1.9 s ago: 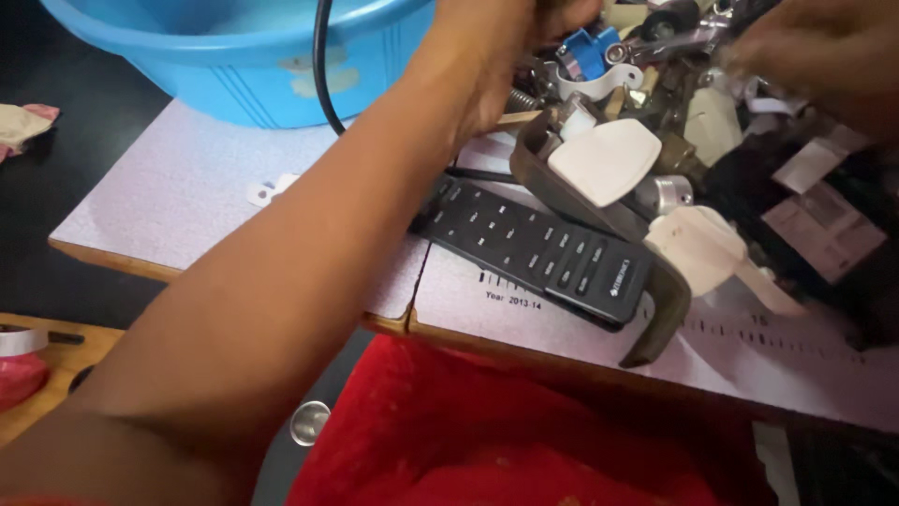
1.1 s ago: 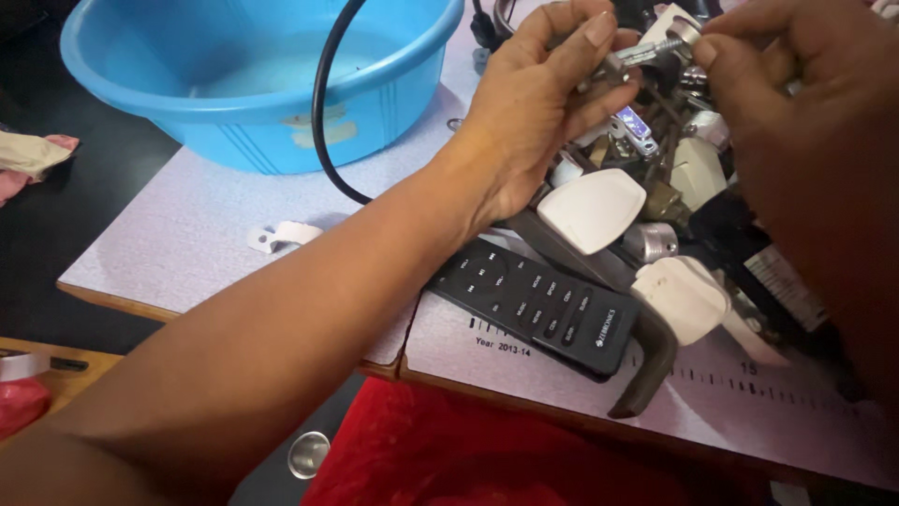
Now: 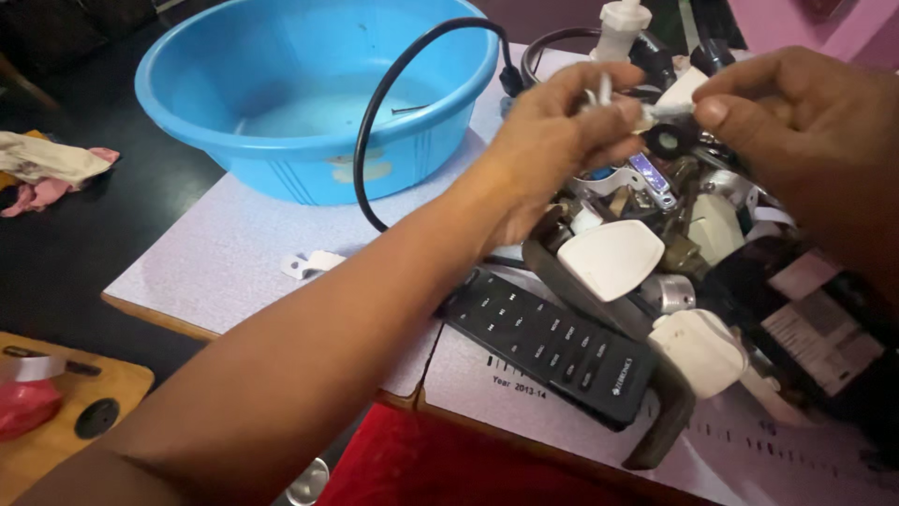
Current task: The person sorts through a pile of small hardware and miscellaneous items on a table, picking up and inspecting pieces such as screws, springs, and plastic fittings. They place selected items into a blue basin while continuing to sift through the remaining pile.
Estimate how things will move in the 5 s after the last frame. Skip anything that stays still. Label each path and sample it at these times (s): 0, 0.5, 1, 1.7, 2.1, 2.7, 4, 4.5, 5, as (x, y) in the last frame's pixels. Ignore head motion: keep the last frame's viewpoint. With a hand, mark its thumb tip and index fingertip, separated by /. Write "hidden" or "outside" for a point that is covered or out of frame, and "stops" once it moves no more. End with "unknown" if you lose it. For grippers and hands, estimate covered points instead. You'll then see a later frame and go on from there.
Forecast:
steel bolt with stacked washers: (639, 112) (562, 64) hidden hidden (576, 85) (554, 48) hidden hidden (557, 50)
white pipe saddle clamp: (607, 181) (607, 181) (607, 181) (607, 181) (607, 181) (607, 181) (678, 100) (676, 112) (674, 130)
white pipe saddle clamp: (586, 219) (586, 219) (586, 219) (586, 219) (578, 219) (673, 111) hidden hidden hidden
left hand: (631, 110)/(638, 79) (557, 59)/(557, 42) (542, 80)/(534, 90) (555, 87)/(553, 90) (567, 86)/(573, 61) (543, 48)/(546, 26) (543, 83)/(537, 111) (502, 113)/(489, 127) (555, 53)/(555, 22)
right hand: (700, 122)/(700, 118) (675, 197)/(670, 176) (699, 154)/(696, 145) (679, 182)/(672, 171) (566, 199)/(577, 186) (681, 95)/(681, 104) (703, 94)/(699, 119) (611, 142)/(614, 131) (574, 187)/(562, 172)

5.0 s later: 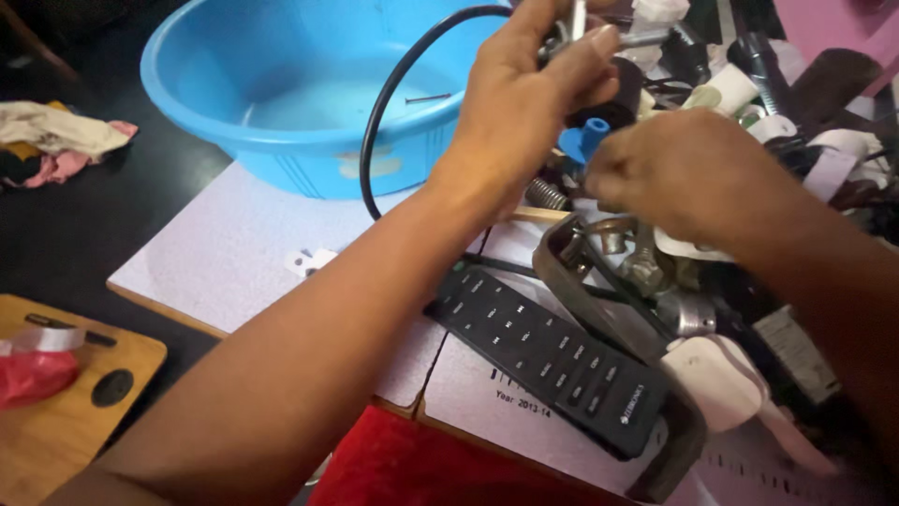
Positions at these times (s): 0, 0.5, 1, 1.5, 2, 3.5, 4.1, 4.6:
steel bolt with stacked washers: (607, 38) (635, 55) (643, 72) (662, 84) (650, 86) (647, 104) (671, 108) (660, 101)
dull grey washer: hidden (722, 42) (701, 49) (677, 75) (659, 84) hidden hidden hidden
left hand: (605, 42)/(608, 6) (620, 57)/(630, 32) (623, 66)/(640, 45) (646, 81)/(666, 67) (624, 71)/(650, 60) (620, 88)/(630, 82) (643, 83)/(653, 99) (627, 80)/(642, 92)
right hand: (608, 189)/(596, 171) (744, 58)/(739, 75) (714, 66)/(713, 76) (680, 95)/(688, 68) (693, 96)/(677, 73) (693, 101)/(680, 84) (736, 56)/(711, 133) (770, 27)/(710, 101)

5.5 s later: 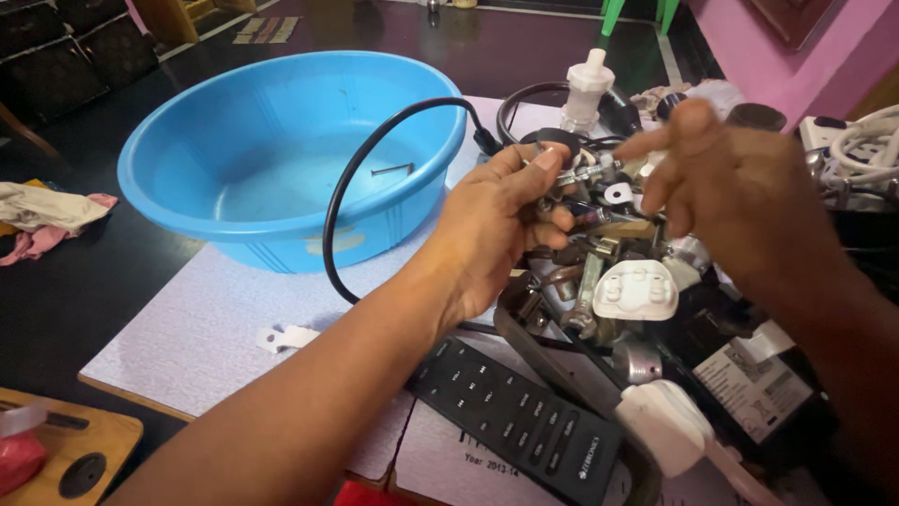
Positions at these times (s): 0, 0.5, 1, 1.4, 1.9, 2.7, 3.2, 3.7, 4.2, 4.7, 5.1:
steel bolt with stacked washers: (579, 174) (573, 167) (579, 172) (579, 177) (575, 183) (581, 191) (574, 185) (586, 193) (587, 171) (591, 163) (583, 178)
steel hex nut: (607, 166) (600, 166) (598, 176) (587, 175) (596, 183) (598, 190) (584, 186) (602, 193) (616, 169) (617, 156) (607, 172)
left hand: (554, 153)/(569, 159) (546, 153)/(563, 159) (565, 169)/(574, 162) (566, 173)/(573, 165) (559, 171)/(566, 159) (568, 169)/(578, 164) (562, 168)/(573, 165) (572, 167)/(583, 167) (560, 173)/(571, 146) (545, 145)/(554, 153) (544, 165)/(543, 174)
right hand: (682, 115)/(639, 182) (646, 145)/(631, 170) (631, 179)/(621, 186) (618, 189)/(610, 194) (611, 200)/(610, 192) (608, 185)/(610, 215) (603, 190)/(599, 196) (605, 212)/(599, 196) (622, 183)/(622, 167) (630, 172)/(626, 145) (620, 178)/(619, 167)

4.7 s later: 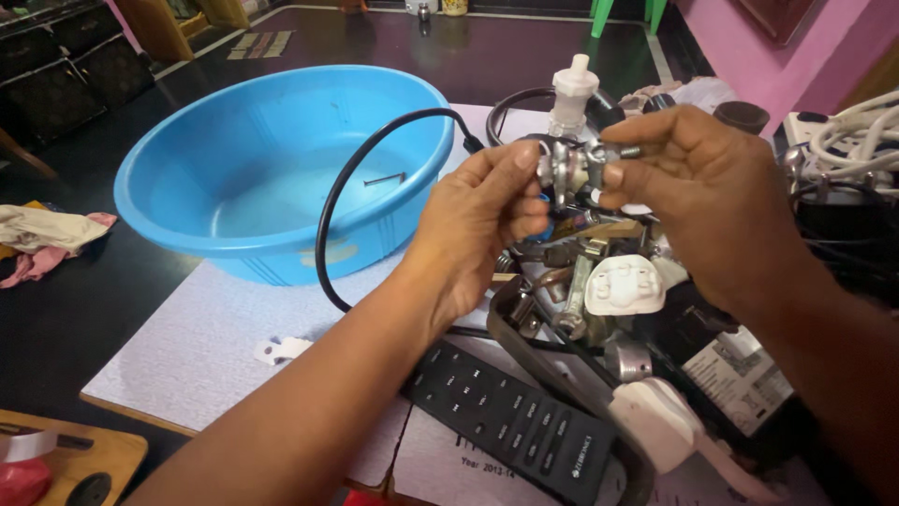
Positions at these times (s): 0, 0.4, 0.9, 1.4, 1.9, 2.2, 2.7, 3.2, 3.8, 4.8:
steel bolt with stacked washers: (577, 164) (570, 180) (576, 164) (565, 166) (537, 179) (555, 180) (558, 178) (559, 178) (560, 180) (488, 134)
steel hex nut: (603, 157) (594, 173) (605, 160) (595, 159) (564, 174) (584, 175) (592, 172) (590, 175) hidden (513, 115)
left hand: (531, 149)/(541, 156) (532, 168)/(532, 176) (531, 171)/(533, 164) (517, 170)/(525, 174) (488, 151)/(500, 194) (508, 157)/(517, 205) (505, 152)/(515, 193) (514, 146)/(521, 191) (518, 148)/(530, 190) (508, 131)/(495, 117)
right hand: (615, 173)/(611, 147) (606, 179)/(606, 168) (623, 147)/(601, 166) (608, 159)/(605, 155) (577, 175)/(590, 202) (600, 169)/(604, 195) (603, 154)/(605, 207) (596, 187)/(595, 210) (601, 186)/(596, 195) (683, 138)/(670, 131)

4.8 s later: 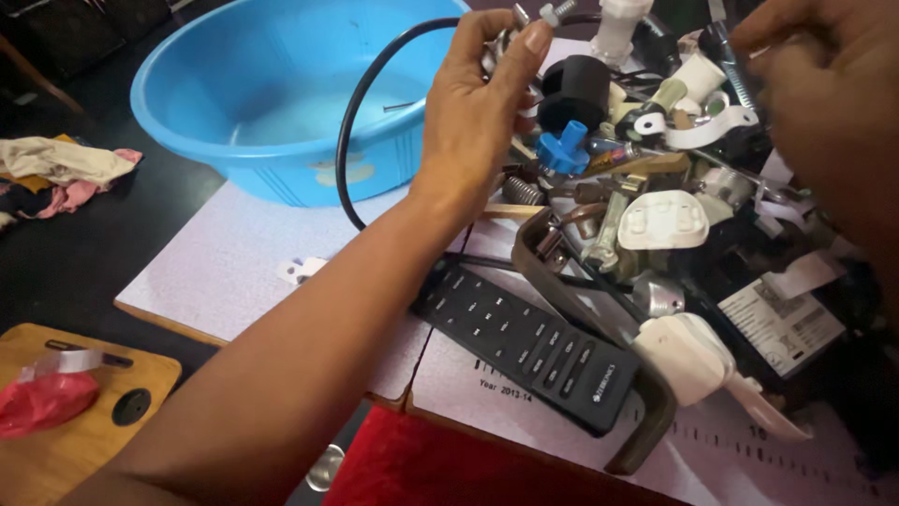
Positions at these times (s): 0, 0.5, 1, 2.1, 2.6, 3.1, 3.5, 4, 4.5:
steel bolt with stacked washers: (520, 39) (540, 81) (532, 121) hidden hidden hidden hidden hidden hidden
steel hex nut: (549, 15) (563, 76) hidden hidden hidden hidden hidden hidden hidden
blue plastic tap adapter: (563, 149) (563, 149) (563, 149) (640, 96) (623, 109) (620, 97) (646, 86) (598, 102) (599, 115)
threaded metal collar: hidden hidden hidden hidden hidden (646, 84) (669, 82) (649, 98) (630, 115)
left hand: (543, 32)/(528, 22) (559, 90)/(544, 74) (533, 137)/(541, 104) (609, 112)/(619, 81) (573, 140)/(590, 70) (594, 95)/(593, 85) (613, 80)/(601, 54) (626, 74)/(599, 68) (607, 71)/(603, 85)
right hand: (740, 44)/(724, 38) (624, 162)/(618, 128) (625, 153)/(639, 136) (593, 146)/(612, 73) (603, 155)/(617, 68) (637, 99)/(641, 62) (649, 84)/(644, 76) (657, 57)/(630, 109) (648, 69)/(628, 93)

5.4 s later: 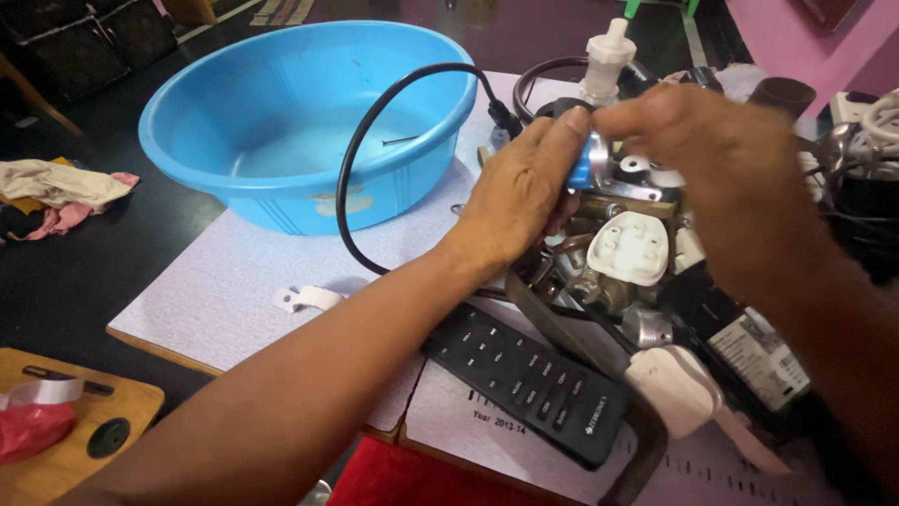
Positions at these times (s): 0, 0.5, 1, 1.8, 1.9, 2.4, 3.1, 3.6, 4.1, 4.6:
blue plastic tap adapter: (580, 166) (573, 151) (573, 155) (575, 156) (578, 157) (585, 163) (587, 169) (579, 156) (579, 157) (578, 133)
threaded metal collar: (600, 159) (593, 145) (594, 144) (595, 152) (601, 145) (607, 150) (612, 158) (601, 146) (603, 148) (655, 101)
left hand: (576, 114)/(580, 166) (562, 106)/(576, 155) (565, 107)/(576, 155) (570, 111)/(578, 152) (572, 113)/(579, 158) (583, 119)/(585, 162) (589, 124)/(591, 166) (569, 109)/(589, 143) (575, 114)/(584, 156) (562, 111)/(565, 115)
right hand: (668, 98)/(622, 143) (616, 149)/(606, 143) (624, 164)/(601, 146) (614, 164)/(602, 154) (650, 119)/(629, 124) (677, 80)/(624, 118) (656, 107)/(641, 112) (626, 137)/(627, 121) (613, 154)/(618, 121) (669, 116)/(670, 74)

